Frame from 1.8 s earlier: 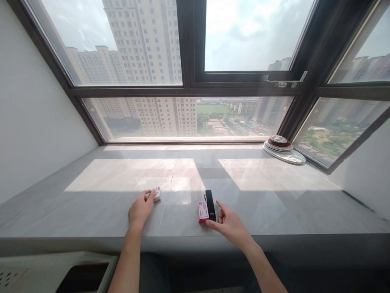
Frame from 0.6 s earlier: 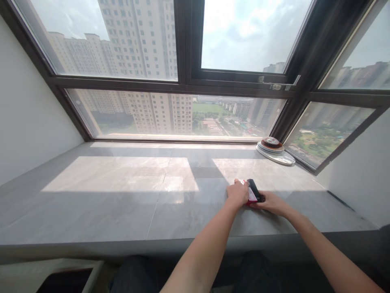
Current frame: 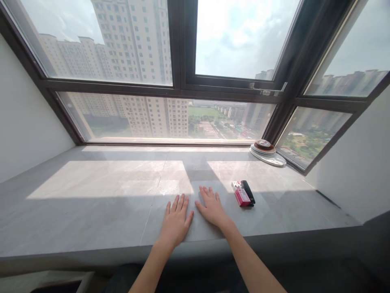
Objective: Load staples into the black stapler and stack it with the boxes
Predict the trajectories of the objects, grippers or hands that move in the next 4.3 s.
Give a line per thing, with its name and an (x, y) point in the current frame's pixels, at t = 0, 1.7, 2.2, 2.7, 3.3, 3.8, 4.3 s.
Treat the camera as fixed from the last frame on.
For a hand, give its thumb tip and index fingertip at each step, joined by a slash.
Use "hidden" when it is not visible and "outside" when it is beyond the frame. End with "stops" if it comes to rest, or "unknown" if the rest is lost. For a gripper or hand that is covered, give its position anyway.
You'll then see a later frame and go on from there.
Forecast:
left hand: (192, 211)/(190, 196) (233, 267)/(234, 273) (237, 276)/(237, 276) (196, 199)/(197, 192) (205, 193)/(203, 192) (202, 188)/(203, 194) (200, 190)/(204, 192)
right hand: (199, 201)/(200, 187) (198, 200)/(200, 189) (197, 200)/(199, 189) (193, 206)/(199, 191) (190, 210)/(193, 195) stops

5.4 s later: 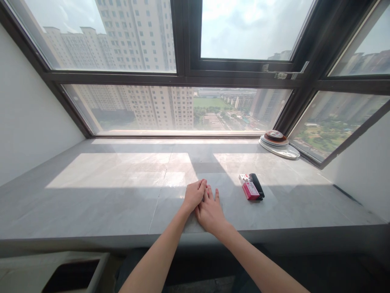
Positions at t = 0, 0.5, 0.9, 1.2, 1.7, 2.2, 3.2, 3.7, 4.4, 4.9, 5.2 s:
right hand: (194, 204)/(195, 189) (195, 205)/(195, 189) (198, 205)/(196, 190) (197, 206)/(194, 191) (213, 220)/(209, 230) (217, 241)/(213, 262) unknown

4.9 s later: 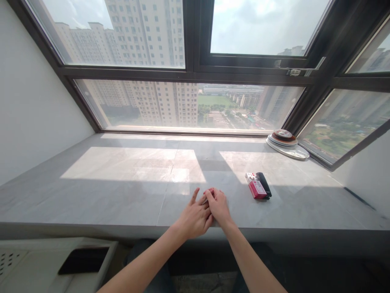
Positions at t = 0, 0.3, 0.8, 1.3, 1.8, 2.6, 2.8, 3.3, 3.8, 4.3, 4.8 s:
left hand: (214, 216)/(221, 204) (214, 215)/(220, 202) (215, 219)/(221, 202) (216, 216)/(222, 201) (217, 217)/(223, 201) (218, 220)/(224, 203) (218, 217)/(224, 201) (218, 219)/(225, 204) (219, 218)/(224, 202) (220, 218)/(225, 202) (216, 219)/(225, 213)
right hand: (208, 191)/(205, 196) (208, 190)/(204, 196) (210, 189)/(206, 192) (209, 192)/(207, 194) (210, 192)/(207, 192) (212, 189)/(208, 190) (213, 190)/(210, 189) (213, 191)/(210, 189) (225, 183)/(220, 183) (217, 178)/(214, 177) (220, 190)/(219, 181)

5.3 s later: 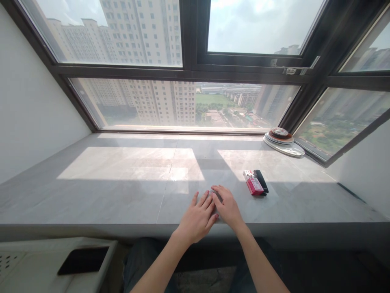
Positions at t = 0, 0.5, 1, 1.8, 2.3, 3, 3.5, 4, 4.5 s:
black stapler: (261, 181) (261, 181) (261, 181) (261, 181) (258, 180) (224, 191) (225, 191) (225, 193) (218, 190)
small white box: (248, 174) (248, 174) (248, 174) (248, 174) (246, 174) (202, 174) stops
pink staple box: (255, 190) (255, 190) (255, 190) (255, 190) (252, 191) (196, 195) (193, 193) (193, 194) (202, 203)
pink staple box: (255, 184) (255, 184) (255, 184) (255, 184) (252, 185) (197, 188) (177, 179) (175, 182) (175, 182)
pink staple box: hidden hidden hidden hidden hidden (195, 191) (174, 184) (162, 197) (162, 197)
left hand: (219, 217)/(221, 199) (219, 219)/(224, 203) (217, 221)/(224, 201) (211, 209)/(214, 192) (208, 205)/(208, 191) (201, 194)/(196, 184) (180, 180)/(175, 179) (190, 193)/(190, 187) (203, 207)/(204, 197)
right hand: (215, 195)/(211, 188) (202, 193)/(197, 187) (199, 205)/(194, 189) (207, 203)/(204, 190) (255, 179)/(255, 179) (224, 187)/(226, 185) (225, 189)/(227, 186) (224, 190)/(228, 186) (220, 191)/(217, 182)

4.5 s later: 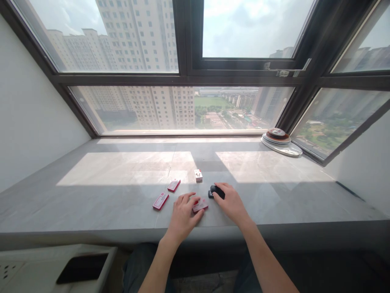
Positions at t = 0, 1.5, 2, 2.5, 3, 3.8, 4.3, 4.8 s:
black stapler: (216, 192) (212, 191) (213, 189) (212, 190) (212, 190) (201, 189) (208, 190) (213, 192)
pink staple box: (200, 206) (206, 204) (200, 207) (196, 206) (204, 205) (206, 203) (180, 206) (182, 193)
left hand: (201, 209)/(202, 199) (196, 211)/(196, 203) (198, 210)/(199, 197) (194, 210)/(196, 204) (196, 204)/(195, 209) (208, 207)/(205, 197) (183, 207)/(181, 206) (185, 193)/(184, 178)
right hand: (217, 193)/(215, 184) (212, 202)/(215, 207) (200, 191)/(200, 192) (198, 204)/(198, 205) (213, 201)/(216, 208) (200, 191)/(203, 186) (209, 191)/(209, 187) (212, 189)/(213, 188)

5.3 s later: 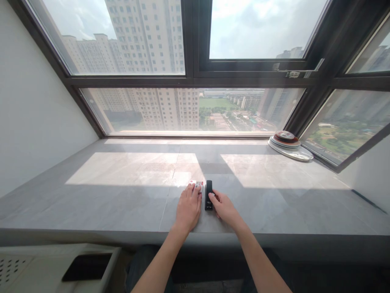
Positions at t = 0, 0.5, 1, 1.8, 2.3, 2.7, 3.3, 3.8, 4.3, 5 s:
black stapler: (208, 195) (160, 191) stops
small white box: (199, 186) (154, 186) stops
pink staple box: (175, 199) (163, 200) (150, 202) stops
pink staple box: (192, 183) (148, 185) (148, 189) stops
left hand: (201, 196)/(203, 187) (155, 195)/(159, 187) (182, 193)/(188, 186) (221, 200)/(222, 189) (220, 199)/(225, 198) outside/(270, 260) (239, 240)/(240, 211) (222, 234)/(230, 237) outside/(260, 261) (257, 268)/(256, 231)
right hand: (210, 194)/(206, 193) (161, 192)/(161, 191) (209, 200)/(206, 185) (212, 288)/(195, 279) (210, 268)/(195, 242) (234, 184)/(230, 174) (221, 201)/(214, 193) (182, 248)/(171, 222) (232, 181)/(230, 171) (219, 182)/(216, 173)

